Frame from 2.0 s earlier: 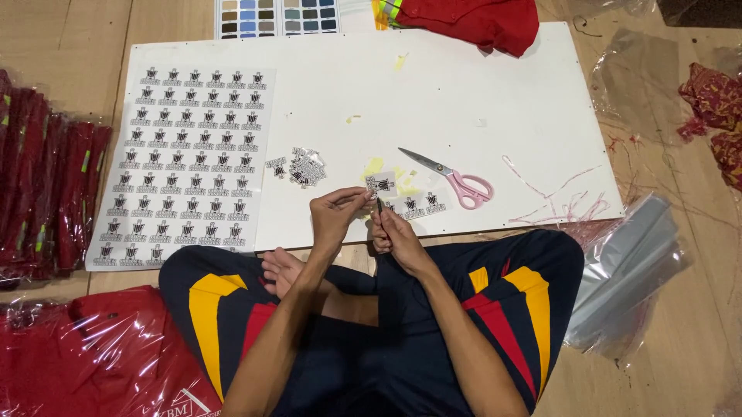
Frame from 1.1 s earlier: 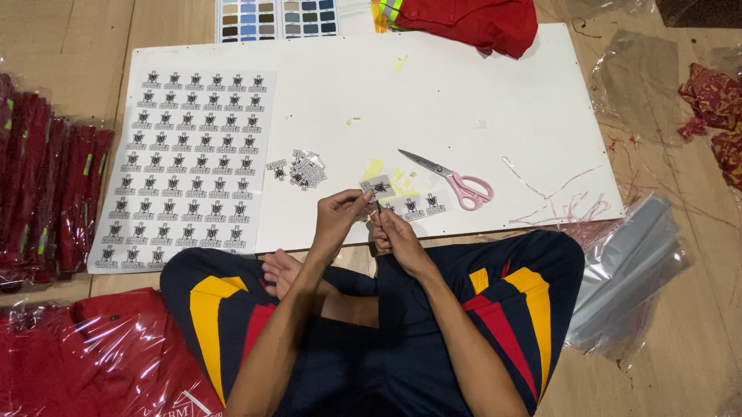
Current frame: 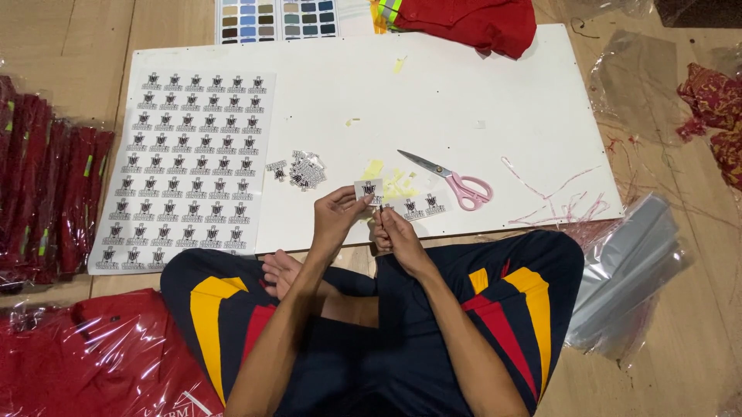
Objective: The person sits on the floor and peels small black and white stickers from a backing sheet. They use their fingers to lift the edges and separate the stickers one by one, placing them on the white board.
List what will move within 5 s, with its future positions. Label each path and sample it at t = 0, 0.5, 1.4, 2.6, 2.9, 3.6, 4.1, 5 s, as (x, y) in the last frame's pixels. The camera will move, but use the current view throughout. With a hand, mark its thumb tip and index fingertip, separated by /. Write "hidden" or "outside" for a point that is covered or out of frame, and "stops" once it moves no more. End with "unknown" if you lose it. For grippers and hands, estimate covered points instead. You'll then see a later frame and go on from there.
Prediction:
small black and white logo sticker: (369, 192) (368, 193) (370, 194) (369, 195) (370, 195) (374, 198) (374, 203) (376, 212)
left hand: (370, 200)/(364, 188) (367, 199)/(361, 187) (371, 202)/(367, 190) (372, 201)/(366, 188) (373, 201)/(367, 189) (373, 206)/(370, 195) (377, 212)/(375, 208) (377, 221)/(374, 219)

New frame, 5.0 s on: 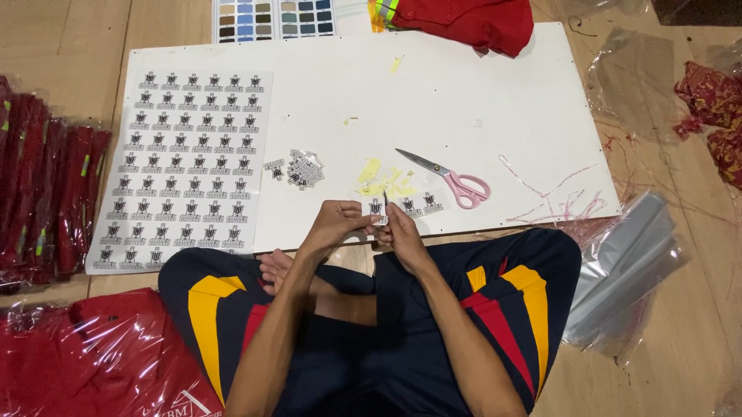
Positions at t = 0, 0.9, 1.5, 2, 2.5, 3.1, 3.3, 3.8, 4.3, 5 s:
small black and white logo sticker: (374, 211) (379, 205) (373, 184) (377, 187) stops
small black thread snips: (386, 205) (408, 204) (383, 206) (380, 210) stops
left hand: (375, 220)/(373, 218) (378, 207)/(371, 193) (365, 194)/(359, 186) (371, 198)/(364, 191) stops

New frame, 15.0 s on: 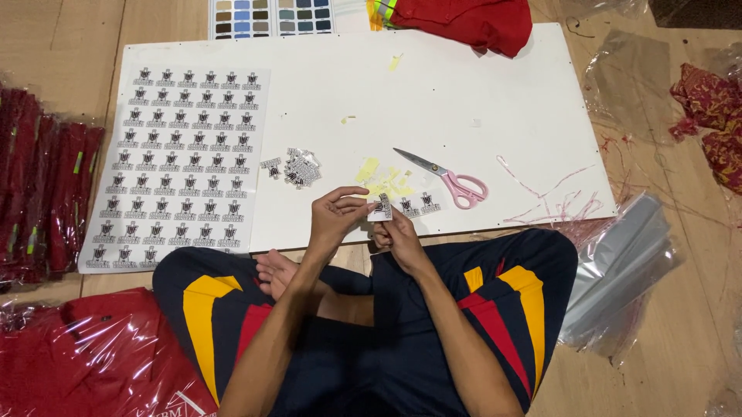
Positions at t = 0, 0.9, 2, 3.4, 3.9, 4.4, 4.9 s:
small black and white logo sticker: (380, 208) (369, 209) (368, 200) (371, 202) stops
small black thread snips: hidden (396, 211) (380, 205) (382, 208) stops

